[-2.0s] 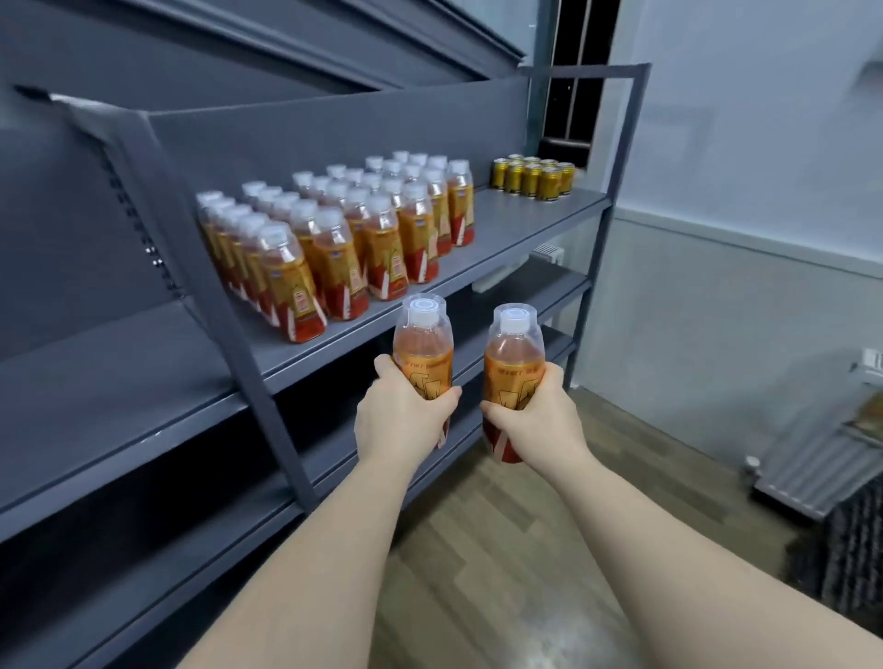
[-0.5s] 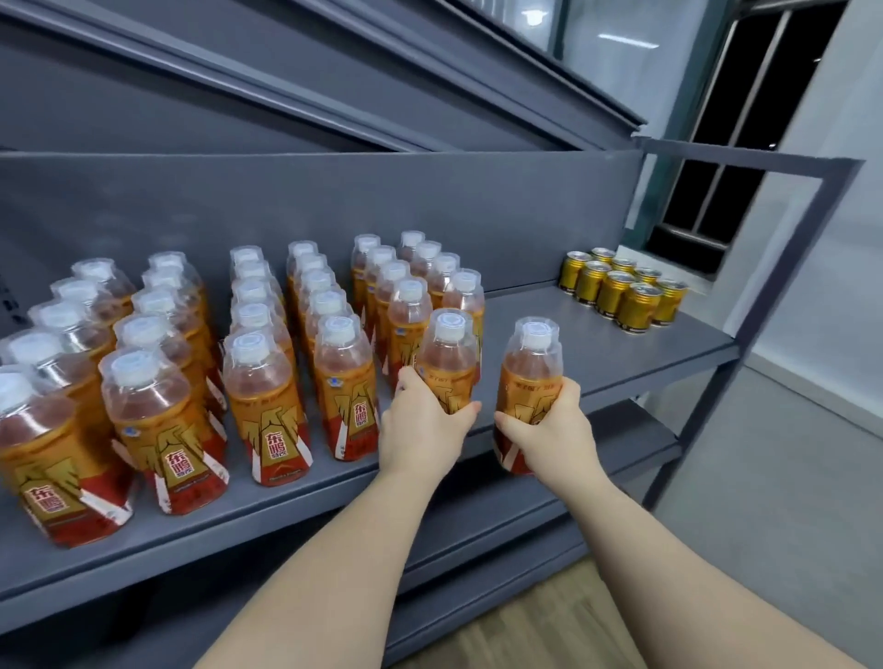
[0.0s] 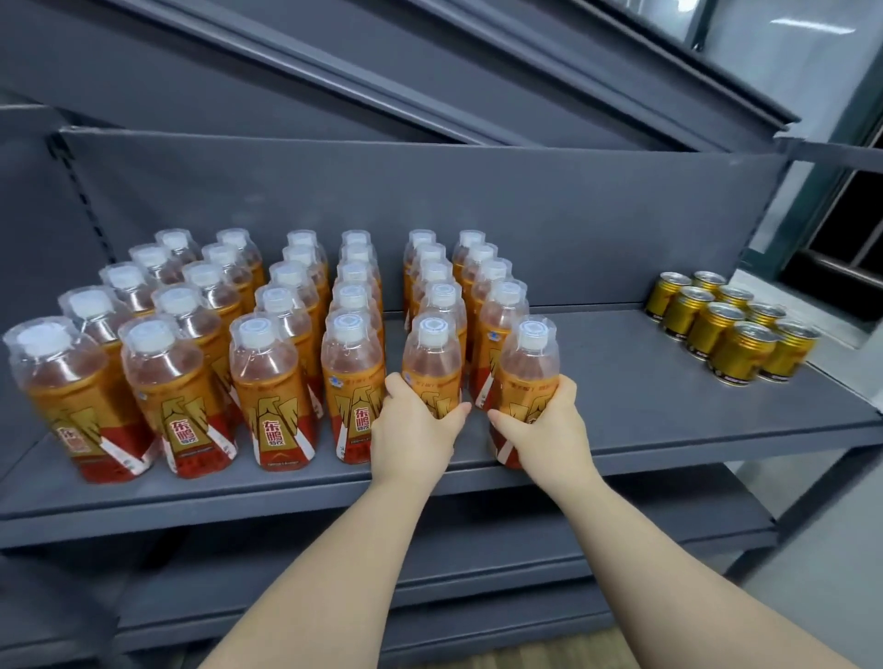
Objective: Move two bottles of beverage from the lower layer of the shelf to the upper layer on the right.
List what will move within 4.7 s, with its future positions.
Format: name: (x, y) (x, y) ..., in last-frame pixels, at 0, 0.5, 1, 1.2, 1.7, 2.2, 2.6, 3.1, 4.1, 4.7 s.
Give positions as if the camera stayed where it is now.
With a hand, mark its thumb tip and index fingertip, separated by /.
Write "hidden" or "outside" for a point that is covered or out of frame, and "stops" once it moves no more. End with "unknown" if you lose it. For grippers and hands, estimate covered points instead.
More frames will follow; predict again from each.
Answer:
orange energy drink bottle: (524, 392) (520, 383) (518, 378) (516, 375) (515, 375) (516, 375) (514, 375) (514, 375) hidden hidden
left hand: (467, 397)/(407, 381) (473, 399)/(405, 372) (473, 396)/(413, 370) (477, 398)/(415, 375) (480, 397)/(415, 371) (483, 401)/(415, 374) (457, 427)/(419, 407) (349, 557)/(324, 522) outside outside
right hand: (490, 407)/(536, 377) (491, 405)/(532, 376) (490, 403)/(527, 381) (488, 402)/(526, 380) (484, 403)/(524, 382) (485, 409)/(525, 383) (510, 436)/(555, 408) (355, 559)/(386, 497) outside outside

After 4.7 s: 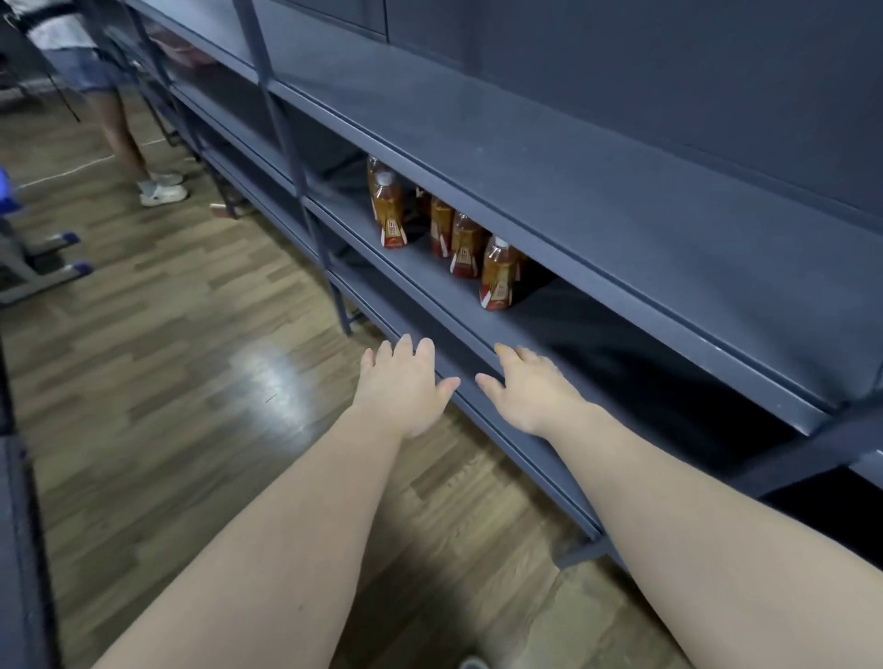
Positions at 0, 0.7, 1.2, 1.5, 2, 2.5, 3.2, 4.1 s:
left hand: (456, 374)/(427, 355) (370, 297)/(357, 282) (402, 269)/(392, 250) (422, 254)/(413, 237) (436, 249)/(437, 236) (471, 260)/(458, 227) (476, 265)/(460, 230) (472, 268)/(463, 232)
right hand: (481, 372)/(501, 343) (395, 308)/(426, 289) (437, 289)/(466, 282) (456, 276)/(484, 275) (466, 278)/(493, 289) (476, 270)/(513, 279) stops

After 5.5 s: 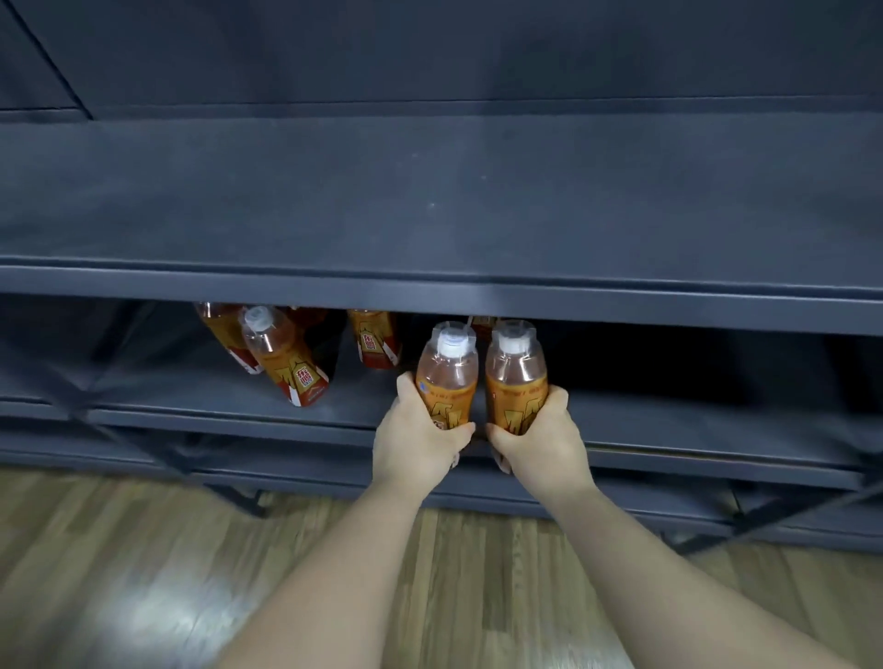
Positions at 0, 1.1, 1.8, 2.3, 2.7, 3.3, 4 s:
orange energy drink bottle: (446, 390) outside hidden hidden hidden hidden outside
orange energy drink bottle: (515, 390) outside hidden hidden hidden hidden hidden
left hand: (471, 421)/(428, 390) outside unknown
right hand: (487, 427)/(528, 401) outside unknown

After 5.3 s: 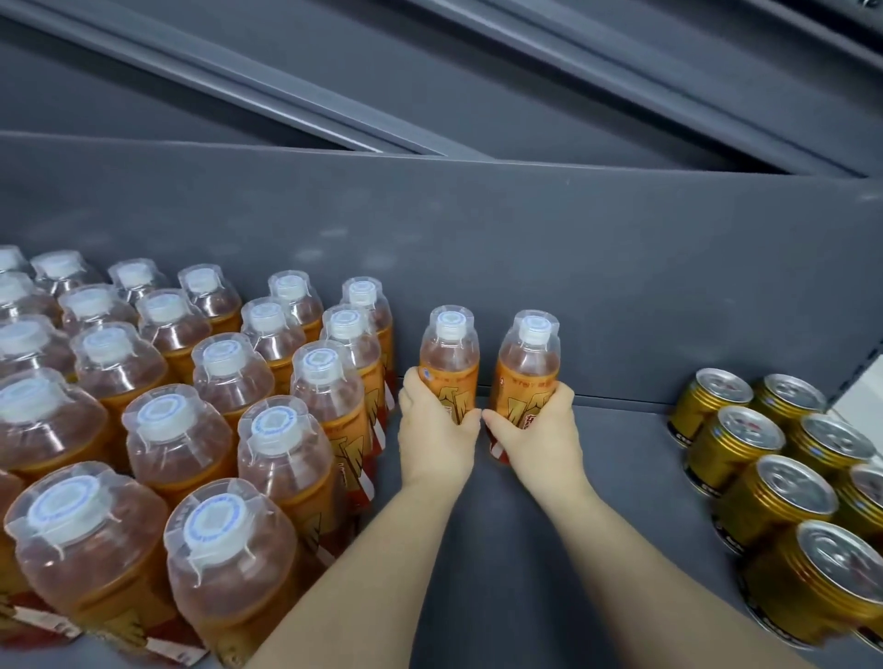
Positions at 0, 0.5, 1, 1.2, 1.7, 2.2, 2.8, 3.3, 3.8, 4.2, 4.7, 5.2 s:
orange energy drink bottle: (448, 375) (443, 362) (446, 348) (445, 348) (443, 354) (443, 354) (443, 354) (443, 354) hidden hidden hidden hidden
orange energy drink bottle: (524, 382) (517, 371) (515, 356) (516, 355) (513, 362) (513, 362) (513, 362) (513, 362) hidden hidden hidden hidden
left hand: (478, 411)/(425, 369) (465, 403)/(420, 368) (462, 390)/(421, 355) (463, 390)/(419, 354) (465, 416)/(410, 378) (509, 532)/(469, 458) outside outside outside outside outside outside
right hand: (484, 414)/(533, 394) (482, 410)/(528, 380) (479, 396)/(529, 368) (480, 395)/(529, 368) (489, 414)/(557, 384) (543, 521)/(574, 475) outside outside outside outside outside outside

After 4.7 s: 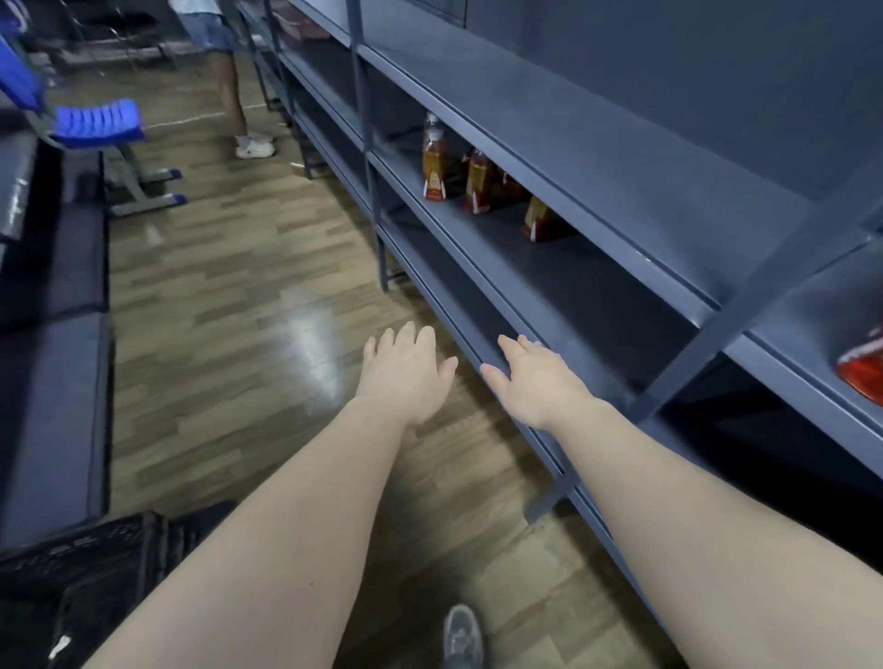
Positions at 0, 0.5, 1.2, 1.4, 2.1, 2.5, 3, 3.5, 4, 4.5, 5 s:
left hand: (451, 357)/(426, 346) (427, 268)/(408, 257) (404, 202)/(397, 198) (419, 189)/(412, 183) (435, 184)/(434, 180) (425, 186)/(427, 182) (430, 193)/(425, 185) (448, 185)/(428, 162) (445, 184)/(430, 167) stops
right hand: (485, 363)/(504, 334) (447, 270)/(464, 255) (428, 209)/(452, 202) (441, 200)/(463, 195) (447, 196)/(471, 196) (437, 195)/(460, 196) (460, 202)/(489, 198) (462, 186)/(500, 182) (465, 191)/(492, 184) stops

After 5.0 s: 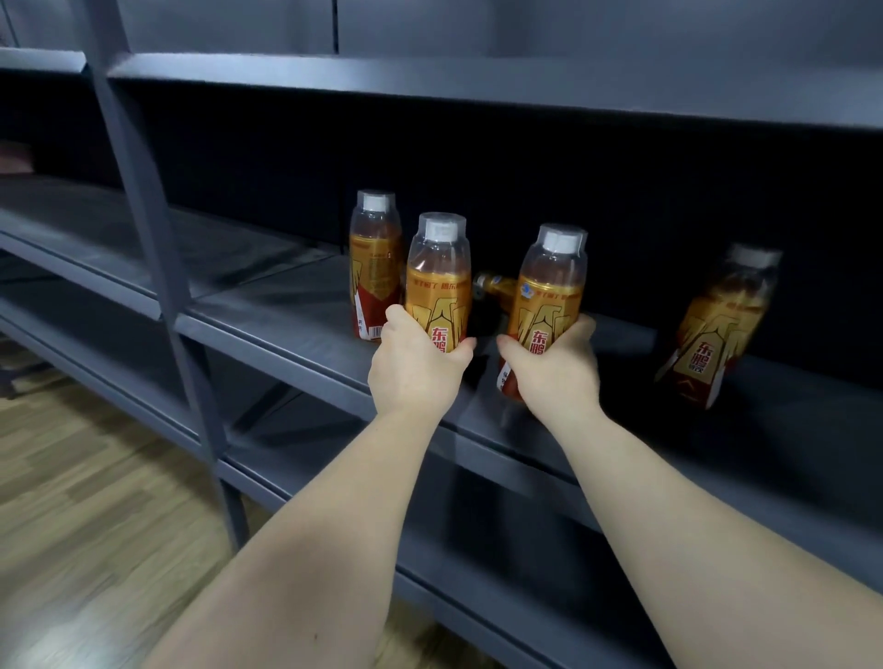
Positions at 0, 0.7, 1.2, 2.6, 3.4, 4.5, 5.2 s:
orange energy drink bottle: (437, 299) (405, 269) (447, 159) hidden hidden hidden hidden
orange energy drink bottle: (545, 312) (533, 310) (669, 209) hidden hidden hidden hidden
left hand: (473, 333)/(413, 320) (452, 355)/(368, 318) (510, 297)/(393, 238) unknown
right hand: (501, 332)/(560, 319) (471, 368)/(548, 342) (551, 324)/(672, 289) unknown

